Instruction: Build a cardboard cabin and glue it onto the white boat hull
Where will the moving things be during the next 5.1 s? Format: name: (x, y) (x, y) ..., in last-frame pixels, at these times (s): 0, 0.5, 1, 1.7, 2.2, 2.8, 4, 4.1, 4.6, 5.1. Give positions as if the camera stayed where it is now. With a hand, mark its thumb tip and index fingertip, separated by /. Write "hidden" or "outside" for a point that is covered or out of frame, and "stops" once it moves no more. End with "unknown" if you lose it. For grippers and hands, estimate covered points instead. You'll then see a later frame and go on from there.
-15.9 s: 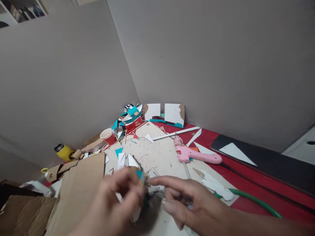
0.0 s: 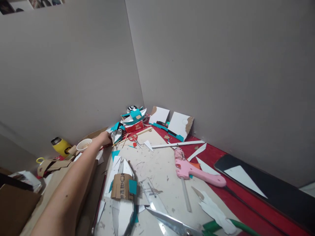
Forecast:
thin wooden stick: hidden hidden (99, 134) outside outside outside outside outside outside outside
thin wooden stick: hidden hidden outside (162, 222) outside (141, 230) outside outside outside outside
left hand: (113, 138)/(112, 137) (114, 139)/(112, 138) (94, 141)/(93, 143) outside outside outside outside outside outside outside

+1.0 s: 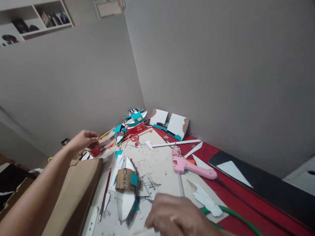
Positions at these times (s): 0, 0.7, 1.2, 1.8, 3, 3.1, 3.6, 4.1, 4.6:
thin wooden stick: (104, 135) (149, 217) (148, 216) (140, 217) (128, 225) (129, 219) outside (131, 232) outside
thin wooden stick: (145, 231) (155, 197) (150, 210) (141, 207) (140, 228) (143, 224) (146, 229) outside outside
left hand: (100, 141)/(100, 143) (143, 224)/(138, 226) (152, 230)/outside (143, 229)/(154, 232) (132, 224)/(139, 226) (132, 221)/(140, 218) (140, 227)/(151, 231) (131, 218)/(138, 221) outside
right hand: (160, 215)/outside (160, 179)/(150, 184) (151, 189)/(147, 197) (147, 201)/(145, 195) (140, 234)/outside (140, 228)/outside (139, 230)/outside (135, 227)/outside outside/(138, 235)

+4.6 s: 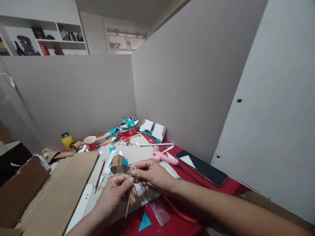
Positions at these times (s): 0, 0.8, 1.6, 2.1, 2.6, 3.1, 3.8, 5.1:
large scissors with green and orange handles: (172, 206) (172, 206) (164, 188) (173, 181) (158, 181) (156, 185) (161, 197) (165, 198)
thin wooden stick: (129, 197) (134, 186) (130, 177) (124, 175) (122, 172) (130, 177) (138, 186) (142, 187)
thin wooden stick: (129, 198) (135, 186) (130, 177) (125, 176) (122, 173) (131, 177) (137, 187) (142, 189)
left hand: (136, 177)/(138, 190) (137, 180)/(144, 189) (132, 177)/(135, 183) (127, 174)/(132, 179) (125, 170)/(131, 176) (133, 177)/(132, 194) (142, 185)/(139, 201) (145, 190)/(143, 207)
right hand: (130, 172)/(130, 178) (134, 172)/(137, 181) (180, 200)/(176, 195) (175, 189)/(180, 189) (166, 204)/(159, 188) (168, 215)/(158, 192) (171, 213)/(165, 204) (171, 210)/(166, 196)

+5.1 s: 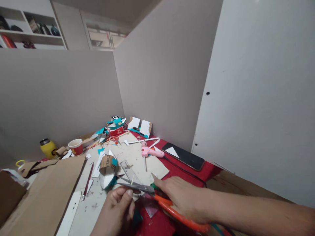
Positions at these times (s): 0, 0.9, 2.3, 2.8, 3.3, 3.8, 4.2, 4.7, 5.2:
large scissors with green and orange handles: (154, 192) (152, 169) (141, 166) stops
thin wooden stick: (131, 186) (122, 198) (111, 170) (110, 169) (110, 168) (110, 167) (109, 166) (111, 167) (113, 167)
thin wooden stick: (131, 187) (124, 198) (111, 169) (113, 162) (113, 166) (113, 168) (113, 168) (114, 167) (112, 169)
left hand: (134, 188)/(133, 205) (125, 178)/(129, 181) (109, 167)/(110, 171) unknown
right hand: (159, 202)/(154, 190) (157, 174)/(160, 173) (115, 174)/(121, 184) (118, 169)/(122, 175) (119, 172)/(120, 177) (119, 172)/(120, 180) (119, 172)/(120, 181) (117, 172)/(120, 181) (117, 169)/(118, 176)

